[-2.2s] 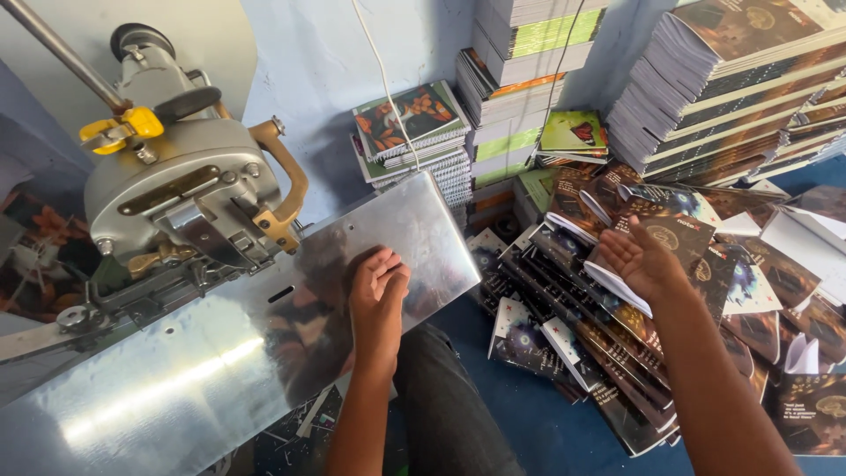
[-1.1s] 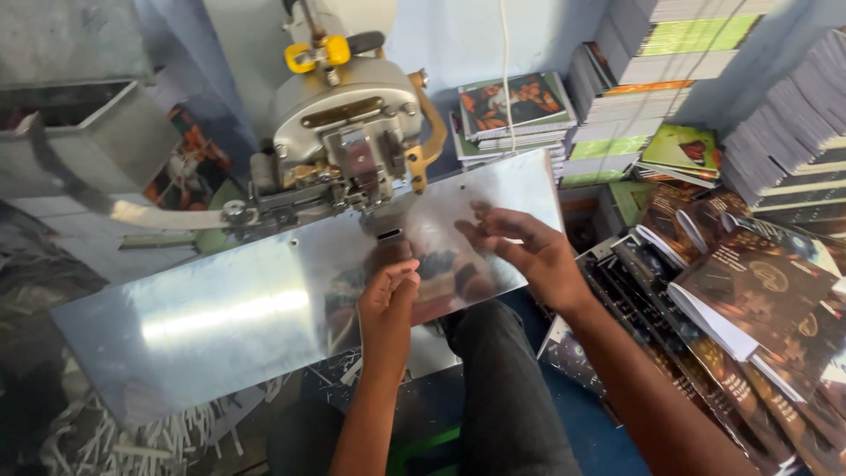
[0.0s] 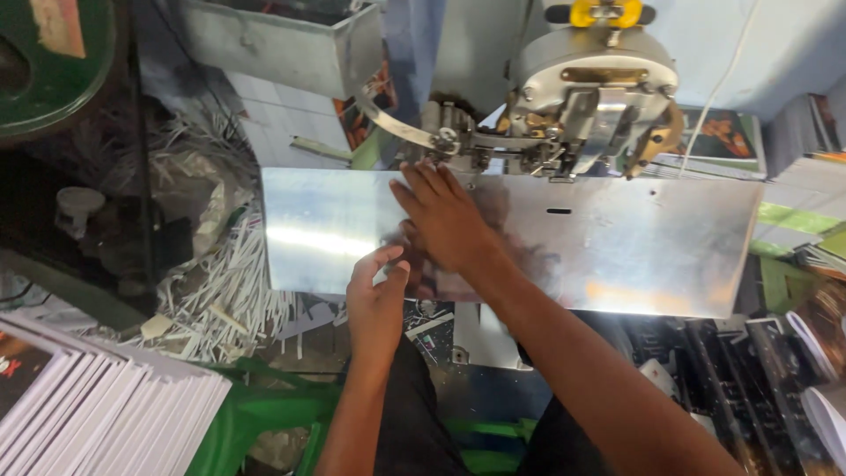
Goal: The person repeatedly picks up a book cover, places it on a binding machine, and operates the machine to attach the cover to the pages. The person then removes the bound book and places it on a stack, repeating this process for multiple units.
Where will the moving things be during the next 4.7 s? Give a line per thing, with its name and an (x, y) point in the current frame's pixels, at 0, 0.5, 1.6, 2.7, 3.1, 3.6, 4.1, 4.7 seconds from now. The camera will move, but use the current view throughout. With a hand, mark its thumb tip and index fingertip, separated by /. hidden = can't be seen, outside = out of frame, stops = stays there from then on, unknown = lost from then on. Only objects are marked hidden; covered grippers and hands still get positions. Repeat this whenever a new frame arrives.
brown noteX notebook: (16, 370) (16, 370) outside outside outside outside (64, 321) (265, 291)
left hand: (402, 265)/(396, 249) (323, 292)/(311, 273) (103, 406)/(30, 389) (2, 449)/(13, 435) outside (26, 469)/(13, 453) (123, 377)/(83, 328) (222, 354)/(216, 274)
right hand: (409, 226)/(396, 181) (370, 223)/(387, 171) (365, 223)/(380, 174) (362, 223)/(378, 172) (363, 222)/(377, 169) (365, 221)/(380, 170) (381, 217)/(389, 165) (383, 235)/(390, 139)

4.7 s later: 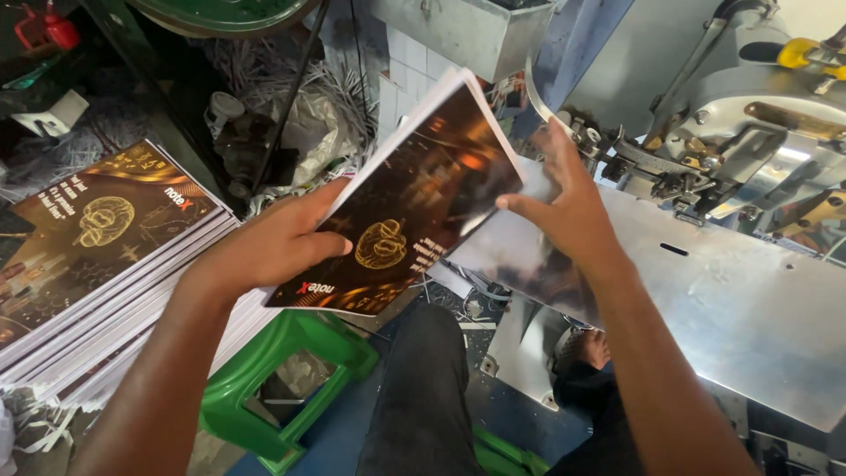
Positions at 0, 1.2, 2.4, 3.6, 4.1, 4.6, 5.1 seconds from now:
brown noteX notebook: (403, 205) (476, 218) (411, 193) (434, 197) (464, 216) (480, 213) (506, 221)
left hand: (342, 245)/(356, 181) (426, 174)/(426, 155) (336, 232)/(336, 208) (358, 138)/(368, 130) (410, 156)/(405, 150) (428, 157)/(421, 150) (455, 163)/(437, 160)
right hand: (501, 203)/(542, 120) (543, 258)/(535, 244) (539, 246)/(519, 216) (534, 214)/(523, 207) (562, 201)/(550, 203) (577, 198)/(576, 211) (605, 201)/(604, 223)

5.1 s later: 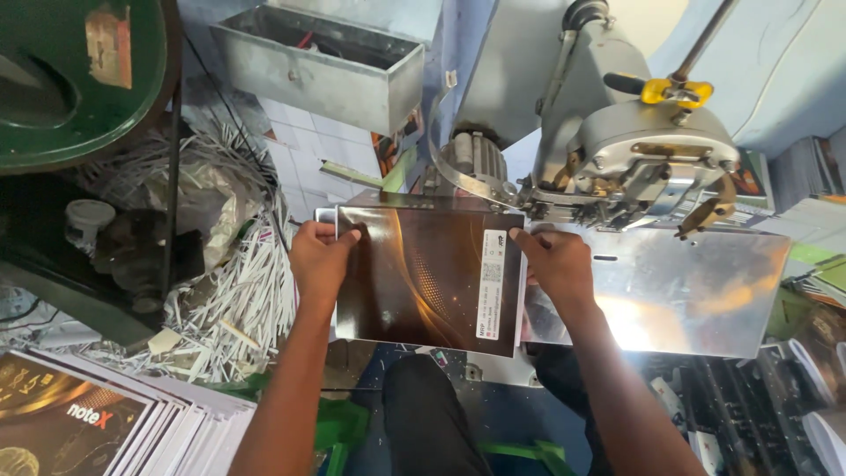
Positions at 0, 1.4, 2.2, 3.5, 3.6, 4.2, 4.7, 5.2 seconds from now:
brown noteX notebook: (427, 278) (439, 273) (452, 277) (530, 284) (530, 284) (534, 286) (540, 290) (593, 290)
left hand: (356, 233)/(337, 235) (363, 231)/(345, 230) (377, 234)/(355, 234) (458, 241)/(436, 241) (459, 240)/(437, 240) (461, 242)/(440, 244) (469, 247)/(448, 222) (522, 248)/(517, 231)
right hand: (513, 233)/(520, 251) (528, 228)/(533, 249) (541, 234)/(547, 253) (626, 247)/(630, 217) (627, 249)/(627, 221) (630, 251)/(627, 224) (634, 252)/(630, 226) (690, 252)/(688, 225)

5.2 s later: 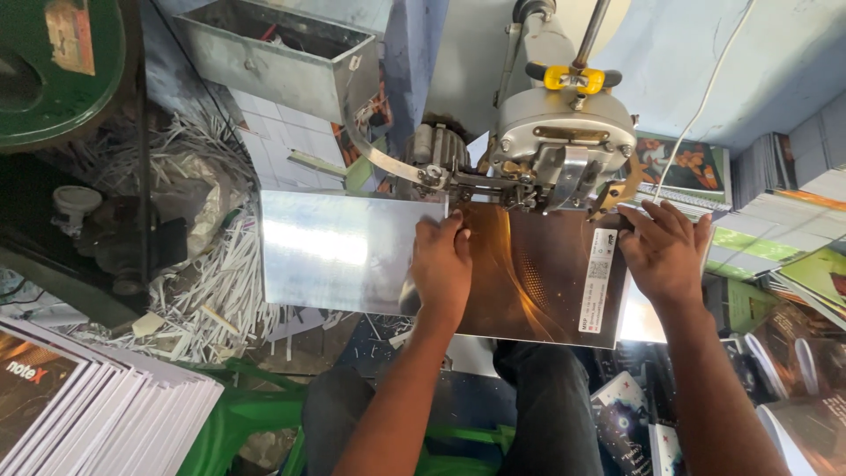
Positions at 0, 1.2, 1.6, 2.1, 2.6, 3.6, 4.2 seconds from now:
brown noteX notebook: (531, 274) (568, 278) (583, 276) (593, 271) (603, 274) (648, 290) (790, 297)
left hand: (464, 233)/(459, 217) (497, 241)/(494, 218) (514, 245)/(511, 219) (524, 248)/(521, 220) (529, 251)/(527, 221) (558, 290)/(555, 253) (767, 302)/(734, 283)
right hand: (624, 238)/(624, 212) (588, 240)/(592, 208) (557, 238)/(566, 211) (567, 238)/(577, 214) (574, 239)/(584, 215) (645, 267)/(639, 207) (783, 312)/(782, 286)

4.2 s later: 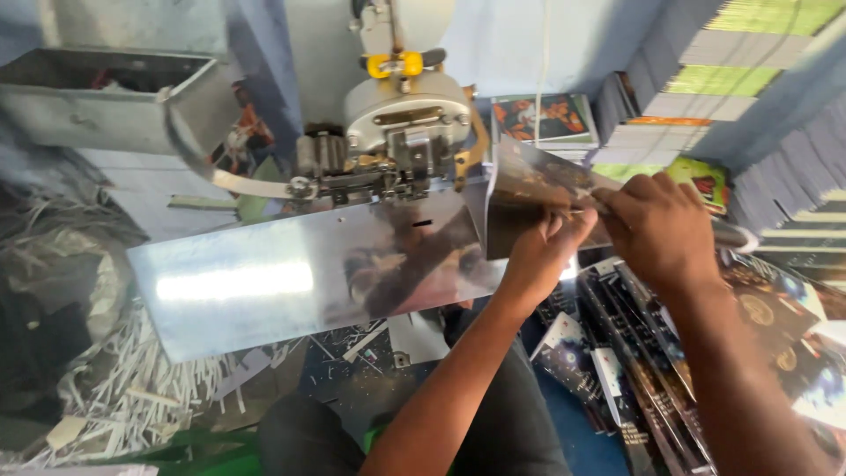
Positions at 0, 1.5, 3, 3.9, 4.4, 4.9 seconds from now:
brown noteX notebook: (582, 205) (701, 280) (768, 321) (712, 321) stops
left hand: (588, 213)/(573, 204) (619, 238)/(612, 234) (565, 246)/(567, 248) (439, 246)/(439, 234) (355, 261)/(350, 242) (225, 300)/(210, 281)
right hand: (607, 217)/(601, 195) (743, 356)/(735, 341) (752, 263)/(735, 271) (519, 237)/(527, 201) (393, 257)/(375, 230) (302, 264)/(275, 235)

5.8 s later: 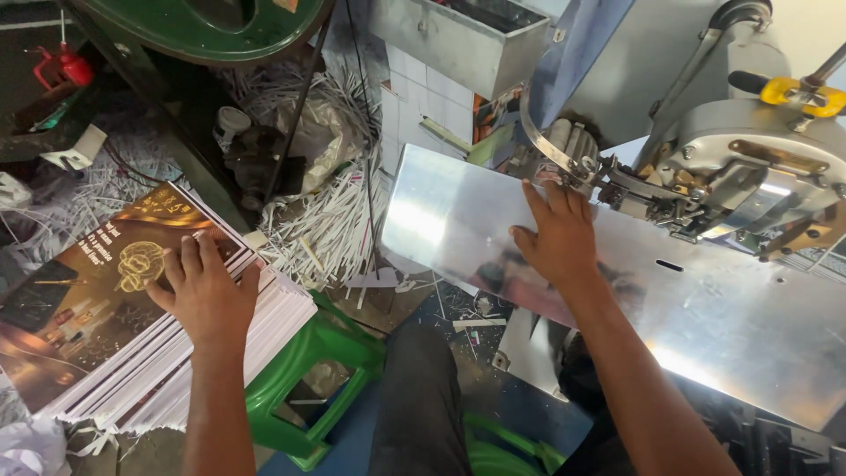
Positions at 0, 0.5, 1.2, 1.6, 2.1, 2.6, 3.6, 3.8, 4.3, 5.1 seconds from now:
brown noteX notebook: (103, 288) (105, 299) (107, 303) (114, 307) (170, 274) (318, 208) (449, 231) (458, 233) (466, 231) (415, 223)
left hand: (259, 262)/(208, 239) (239, 269)/(216, 272) (177, 292)/(190, 302) (181, 306)/(181, 309) (224, 282)/(202, 270) (300, 231)/(309, 202) (398, 178)/(405, 148) (413, 179)/(420, 154) (364, 201)/(361, 187) (345, 246)/(344, 228)
right hand: (513, 232)/(526, 184) (513, 232)/(527, 184) (508, 230)/(520, 183) (508, 231)/(518, 182) (512, 232)/(522, 183) (509, 235)/(524, 188) (518, 249)/(510, 235) (526, 250)/(521, 238) (531, 251)/(523, 236) (502, 251)/(514, 209)

